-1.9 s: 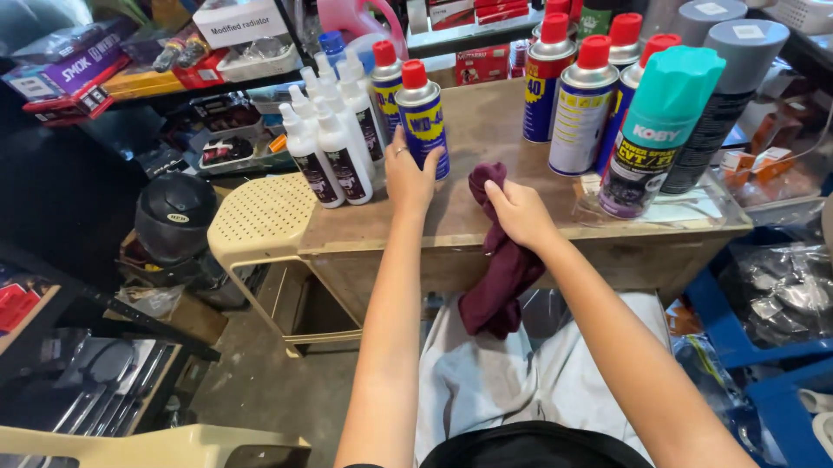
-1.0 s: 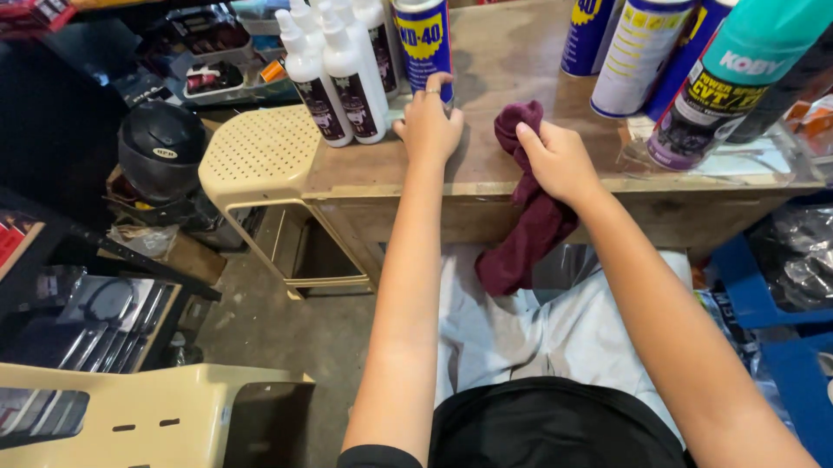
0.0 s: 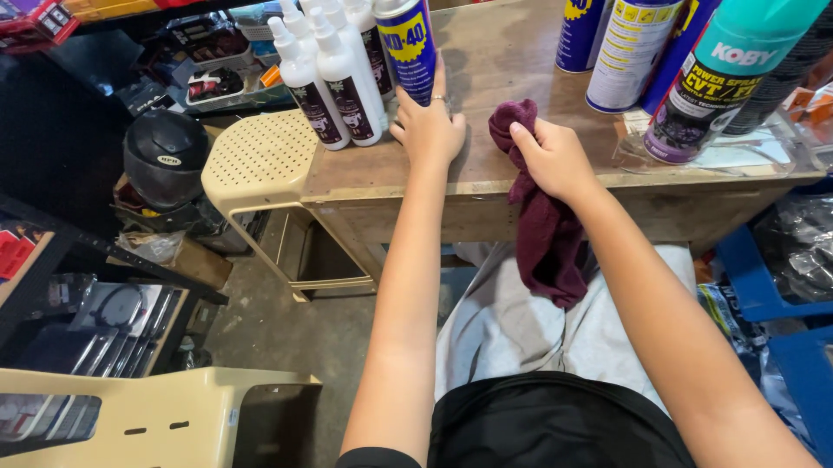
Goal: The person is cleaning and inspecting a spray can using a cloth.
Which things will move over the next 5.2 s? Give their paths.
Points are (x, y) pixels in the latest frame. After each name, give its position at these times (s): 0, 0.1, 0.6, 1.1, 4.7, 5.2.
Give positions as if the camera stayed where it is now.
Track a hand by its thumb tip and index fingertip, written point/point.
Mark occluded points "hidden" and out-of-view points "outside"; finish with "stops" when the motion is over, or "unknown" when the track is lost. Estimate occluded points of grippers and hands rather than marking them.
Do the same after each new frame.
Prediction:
blue WD-40 can with red cap and straw: (630, 47) (630, 47) (630, 47) (630, 47) (518, 108) (537, 114)
maroon cloth: (541, 211) (537, 210) (529, 204) (537, 196) (733, 310) (573, 211)
left hand: (455, 119)/(438, 57) (456, 116)/(437, 58) (452, 113)/(429, 84) (455, 105)/(444, 89) (507, 94)/(508, 91) (532, 104)/(533, 103)
right hand: (518, 131)/(514, 135) (519, 131)/(515, 134) (521, 131)/(515, 133) (528, 128)/(523, 123) (803, 254)/(750, 242) (557, 101)/(570, 82)

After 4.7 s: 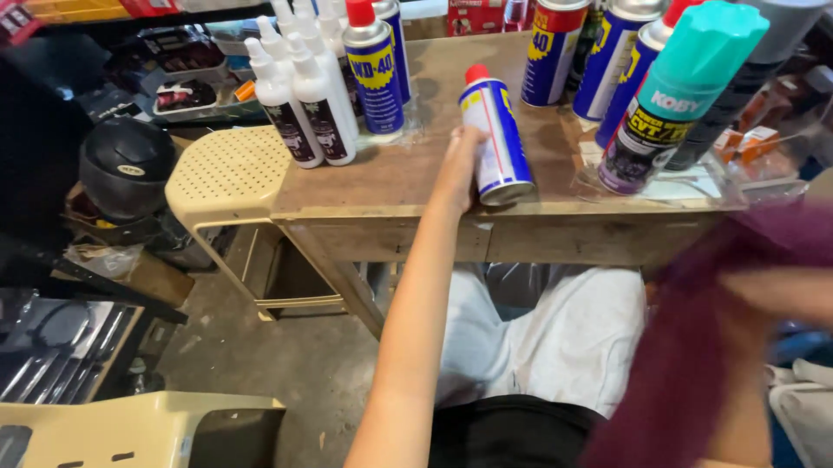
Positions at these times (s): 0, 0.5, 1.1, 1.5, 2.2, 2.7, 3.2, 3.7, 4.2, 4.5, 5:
blue WD-40 can with red cap and straw: (495, 138) (512, 144) (519, 149) (518, 151) (517, 151) (517, 154) (517, 154) (516, 156) (516, 152) (508, 149) (512, 155)
maroon cloth: (690, 331) (545, 236) (550, 230) (547, 233) (544, 233) (541, 231) (539, 229) (540, 232) (540, 230) stops
left hand: (484, 125)/(485, 122) (507, 136)/(508, 134) (528, 131)/(520, 138) (544, 119)/(521, 140) (534, 130)/(519, 135) (529, 130)/(517, 138) (546, 121)/(517, 144) (549, 126)/(515, 145) (510, 136)/(511, 136) (507, 140)/(501, 130) (506, 130)/(498, 130)
right hand: (747, 280)/(703, 268) (530, 134)/(542, 117) (528, 140)/(540, 120) (522, 130)/(534, 123) (523, 134)/(531, 128) (520, 135)/(530, 125) (521, 129)/(528, 126) (524, 130)/(532, 128) (516, 135)/(528, 136) (542, 148)/(549, 131) (543, 146)/(556, 148)

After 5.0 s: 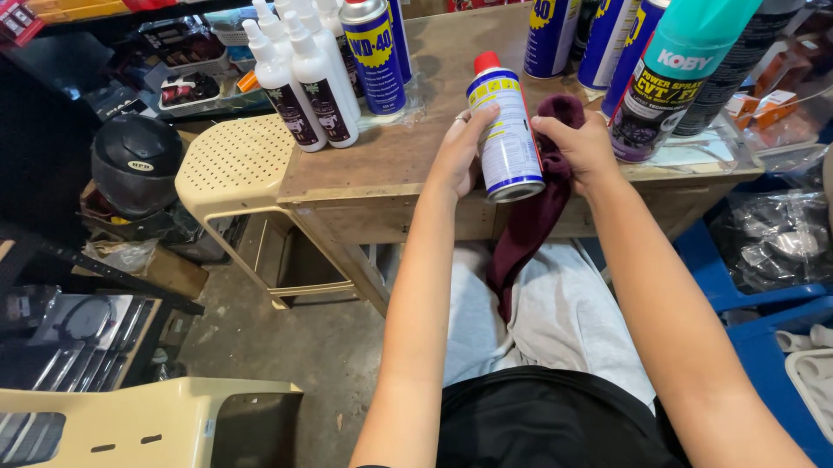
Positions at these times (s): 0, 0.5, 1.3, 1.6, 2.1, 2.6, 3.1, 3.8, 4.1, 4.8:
blue WD-40 can with red cap and straw: (504, 130) (497, 129) (495, 130) (493, 132) (491, 124) (463, 122) (490, 120) (487, 124) (475, 130) (486, 136)
left hand: (497, 104)/(490, 105) (507, 103)/(482, 101) (505, 106)/(480, 105) (505, 105)/(477, 105) (488, 102)/(484, 101) (432, 93)/(471, 93) (478, 94)/(472, 105) (494, 94)/(460, 106) (450, 94)/(483, 101) (474, 96)/(496, 109)
right hand: (535, 119)/(549, 121) (524, 134)/(530, 132) (529, 131)/(537, 132) (524, 138)/(532, 137) (535, 135)/(538, 130) (547, 121)/(545, 119) (523, 147)/(521, 120) (535, 163)/(506, 136) (550, 171)/(523, 129) (546, 168)/(520, 125)

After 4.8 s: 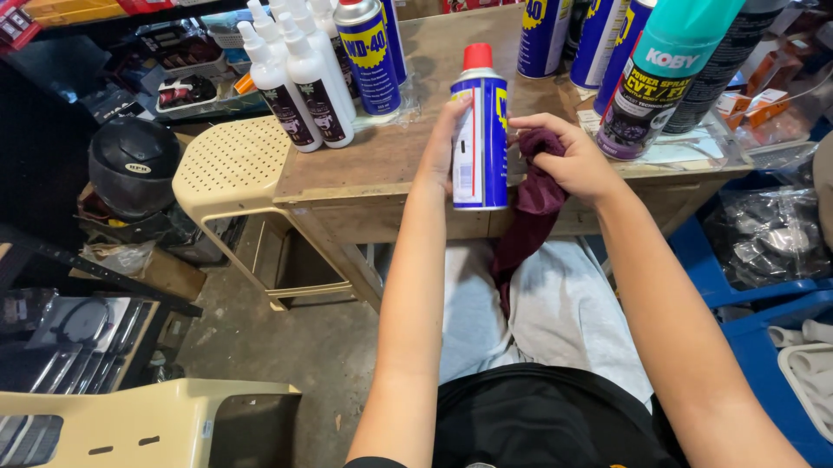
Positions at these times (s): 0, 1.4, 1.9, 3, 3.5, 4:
blue WD-40 can with red cap and straw: (479, 134) (500, 139) (495, 138) (495, 139) (498, 140) (484, 146)
left hand: (467, 94)/(489, 107) (508, 119)/(489, 94) (500, 120)/(484, 95) (501, 116)/(480, 103) (504, 99)/(485, 104) (453, 94)/(481, 121)
right hand: (539, 165)/(513, 123) (505, 127)/(514, 117) (490, 131)/(501, 133) (489, 122)/(507, 137) (521, 94)/(510, 120) (728, 198)/(749, 189)

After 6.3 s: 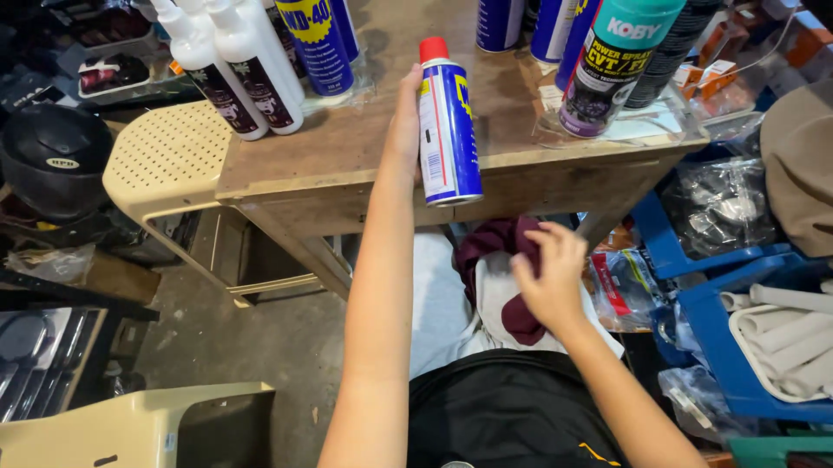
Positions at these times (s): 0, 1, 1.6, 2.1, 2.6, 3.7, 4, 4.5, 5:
blue WD-40 can with red cap and straw: (446, 127) (437, 133) (440, 130) (434, 122) (436, 129) (435, 129) (432, 118) (427, 118) (434, 128)
maroon cloth: (505, 266) (454, 135) (478, 170) (480, 213) (471, 190) (477, 178) (479, 196) (482, 248) (476, 204)
left hand: (415, 68)/(448, 94) (403, 83)/(429, 81) (410, 71)/(443, 79) (399, 65)/(430, 81) (412, 67)/(438, 78) (399, 68)/(431, 83) (392, 61)/(429, 76) (391, 65)/(429, 79) (399, 72)/(435, 93)
right hand: (519, 263)/(530, 234) (417, 134)/(417, 85) (437, 82)/(443, 70) (446, 137)/(449, 125) (434, 96)/(443, 88) (435, 82)/(445, 76) (447, 117)/(454, 112) (436, 170)/(445, 162) (436, 123)/(443, 111)

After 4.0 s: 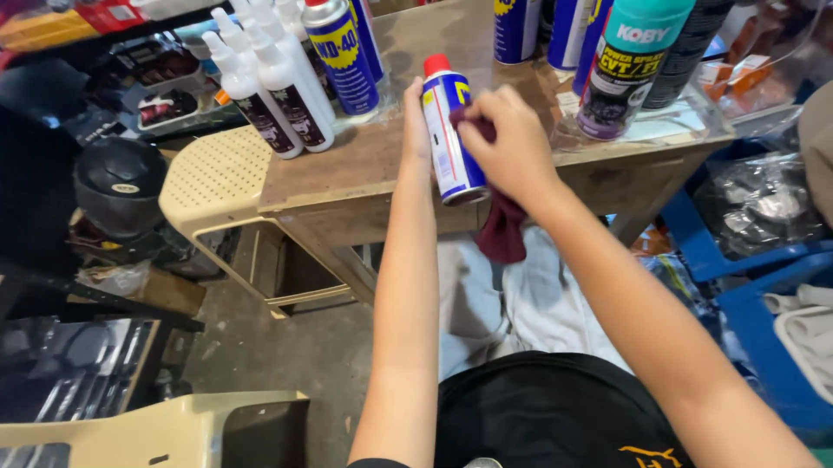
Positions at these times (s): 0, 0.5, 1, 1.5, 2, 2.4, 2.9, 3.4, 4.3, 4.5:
blue WD-40 can with red cap and straw: (453, 133) (448, 133) (454, 142) (461, 149) (465, 142) (459, 134) (451, 128) (453, 123) (459, 131) (467, 124)
maroon cloth: (498, 202) (502, 249) (495, 209) (487, 250) (493, 224) (495, 192) (485, 206) (498, 266) (502, 268) (497, 273)
left hand: (415, 83)/(449, 95) (414, 87)/(449, 98) (421, 92)/(454, 109) (431, 93)/(480, 111) (448, 87)/(461, 109) (433, 84)/(466, 110) (419, 81)/(454, 95) (418, 91)/(442, 100) (437, 86)/(457, 91) (436, 92)/(447, 82)
right hand: (466, 130)/(473, 125) (457, 179)/(466, 171) (456, 136)/(463, 125) (483, 234)/(485, 215) (476, 161)/(481, 153) (460, 109)/(465, 98) (458, 130)/(463, 122) (456, 196)/(457, 187) (451, 194)/(453, 188) (447, 209)/(451, 201)

